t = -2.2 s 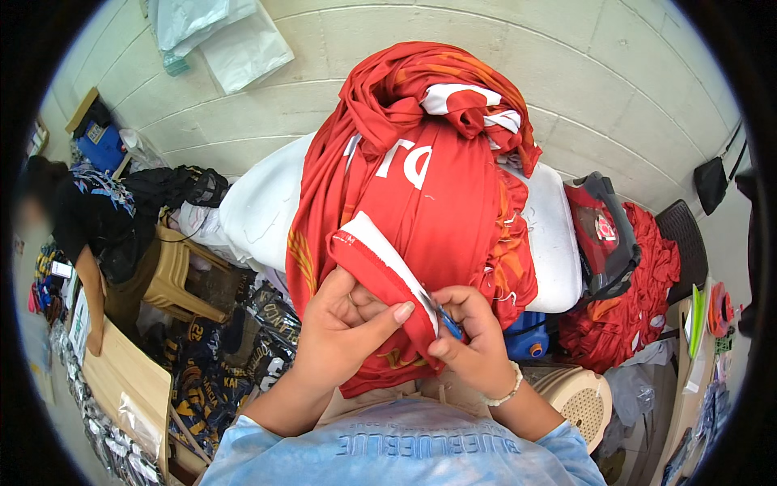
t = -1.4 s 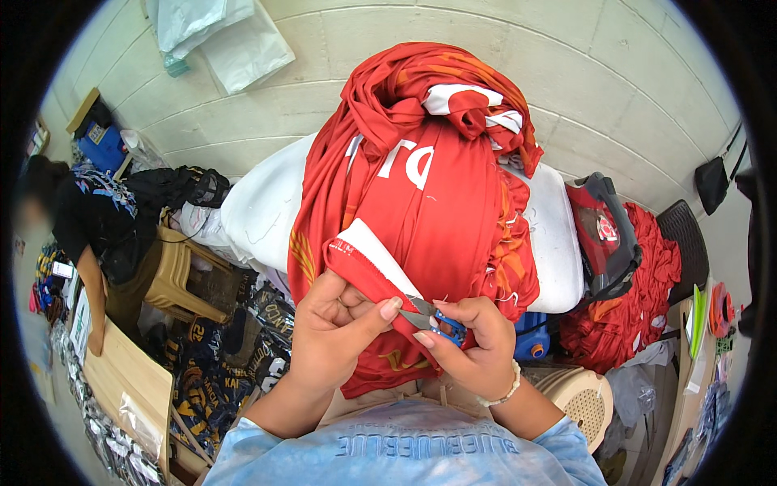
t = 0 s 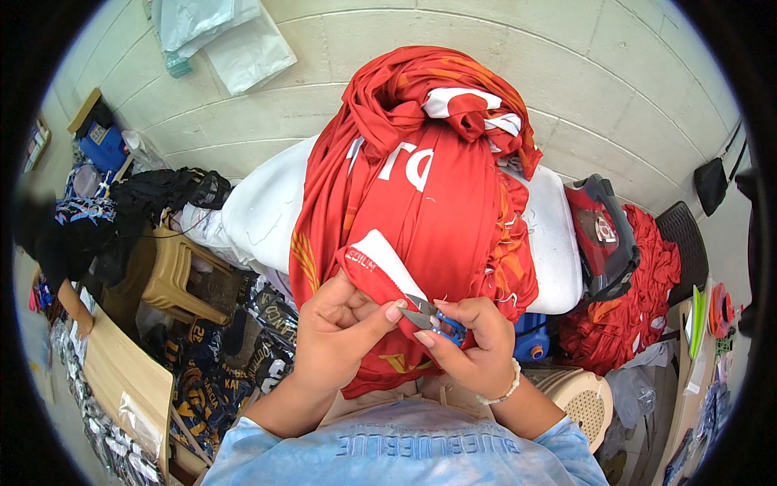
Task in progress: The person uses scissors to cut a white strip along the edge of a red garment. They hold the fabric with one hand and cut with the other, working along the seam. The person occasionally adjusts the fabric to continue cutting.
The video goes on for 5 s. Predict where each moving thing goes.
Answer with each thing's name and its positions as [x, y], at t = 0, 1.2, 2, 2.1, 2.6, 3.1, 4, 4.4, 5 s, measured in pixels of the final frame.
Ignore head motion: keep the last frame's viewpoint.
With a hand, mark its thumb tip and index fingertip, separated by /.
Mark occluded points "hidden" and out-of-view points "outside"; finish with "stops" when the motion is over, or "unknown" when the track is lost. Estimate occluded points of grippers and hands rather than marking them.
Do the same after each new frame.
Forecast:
blue thread snips: [437, 321] [436, 315] [438, 313] [438, 312] [473, 291] [379, 320] [504, 140] [502, 248] [513, 310]
red jersey with white-edged collar: [388, 286] [379, 280] [384, 281] [384, 280] [386, 324] [343, 357] [401, 308] [396, 272] [429, 265]
left hand: [395, 310]/[394, 270] [386, 303]/[375, 251] [393, 305]/[380, 250] [394, 305]/[381, 250] [372, 310]/[387, 290] [299, 359]/[317, 341] [386, 365]/[390, 332] [372, 263]/[406, 255] [426, 277]/[428, 230]
right hand: [419, 339]/[440, 309] [420, 333]/[438, 306] [424, 330]/[443, 308] [425, 327]/[444, 308] [433, 296]/[427, 271] [362, 335]/[354, 314] [455, 150]/[469, 143] [448, 256]/[468, 246] [473, 317]/[487, 316]

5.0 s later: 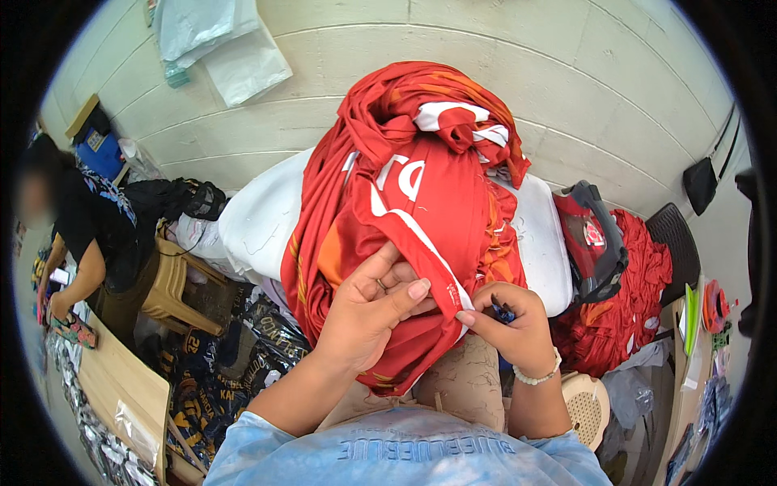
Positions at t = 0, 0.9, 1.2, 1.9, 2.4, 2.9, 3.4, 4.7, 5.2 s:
blue thread snips: [500, 311] [465, 310] stops
left hand: [416, 280]/[417, 236] [425, 290]/[430, 265] [422, 292]/[423, 254] [419, 293]/[414, 242] [429, 303]/[407, 235] [429, 307]/[410, 240] [434, 308]/[405, 238] [430, 298]/[426, 264] [428, 303]/[422, 265]
right hand: [462, 318]/[476, 317] [447, 329]/[468, 299] [442, 332]/[466, 307] [441, 328]/[459, 301] [445, 330]/[465, 305] [442, 331]/[466, 308] [444, 318]/[458, 312] [449, 331]/[471, 310] [448, 328]/[469, 311]

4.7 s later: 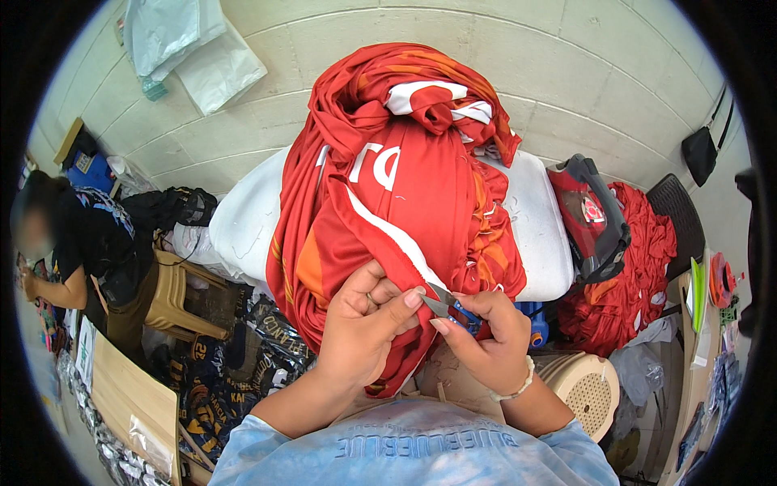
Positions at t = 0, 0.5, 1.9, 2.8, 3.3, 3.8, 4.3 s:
left hand: [414, 294]/[408, 258] [412, 300]/[404, 259] [417, 299]/[409, 256] [407, 287]/[391, 236] stops

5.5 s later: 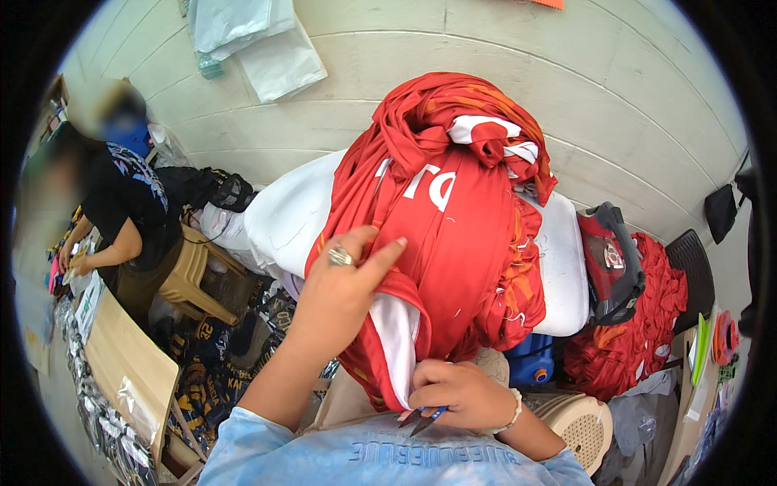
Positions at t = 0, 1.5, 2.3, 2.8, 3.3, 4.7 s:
blue thread snips: [427, 417] [482, 397] [426, 363] [440, 364] [417, 368] [418, 366]
red jersey with white-edged collar: [391, 322] [377, 337] [371, 326] [375, 328] [362, 322] [359, 317]
left hand: [372, 282]/[395, 246] [363, 338]/[331, 273] [365, 335]/[387, 324] [362, 332]/[378, 304] [373, 348]/[351, 285] [373, 348]/[333, 280]
right hand: [427, 414]/[418, 403] [459, 402]/[464, 399] [394, 372]/[407, 361] [410, 369]/[423, 361] [401, 379]/[421, 359] [405, 374]/[415, 361]

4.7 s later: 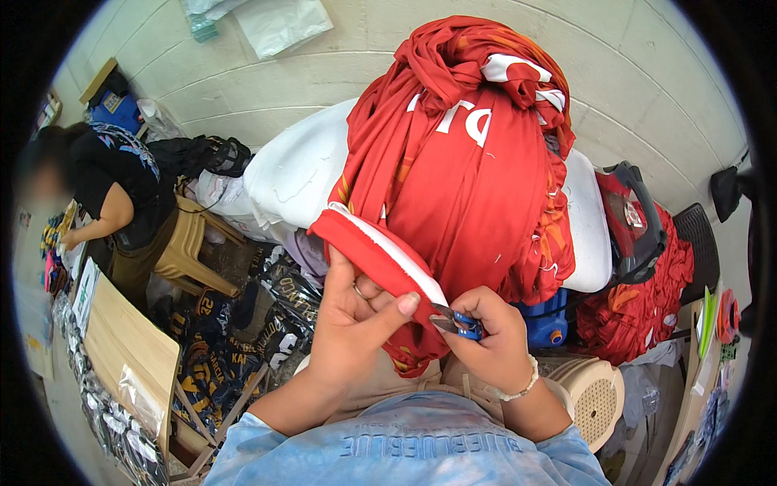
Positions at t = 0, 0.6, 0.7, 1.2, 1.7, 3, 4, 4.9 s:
left hand: [412, 302]/[359, 225] [414, 308]/[370, 228] [416, 311]/[376, 230] [420, 310]/[382, 231] [419, 309]/[375, 227] [414, 304]/[370, 226] [410, 301]/[356, 222] [414, 309]/[364, 230]

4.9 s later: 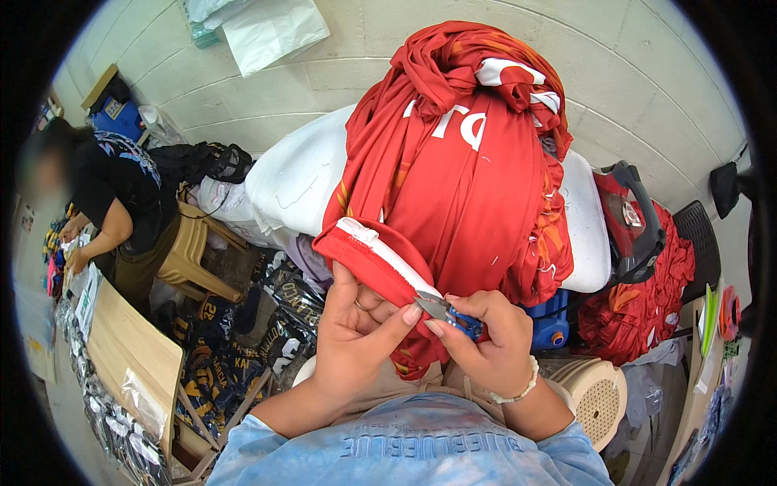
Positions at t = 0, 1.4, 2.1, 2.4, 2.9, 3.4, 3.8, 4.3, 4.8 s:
left hand: [412, 311]/[362, 234] [401, 300]/[361, 231] [409, 303]/[370, 235] [406, 298]/[366, 231] [398, 296]/[354, 229] [399, 299]/[355, 234] [406, 301]/[360, 230] [392, 291]/[361, 230] [394, 292]/[366, 231]
right hand: [433, 327]/[458, 309] [431, 322]/[450, 293] [432, 316]/[453, 297] [428, 327]/[442, 313] [428, 324]/[451, 296] [425, 326]/[448, 300] [431, 330]/[445, 315] [436, 331]/[461, 300] [437, 326]/[460, 299]

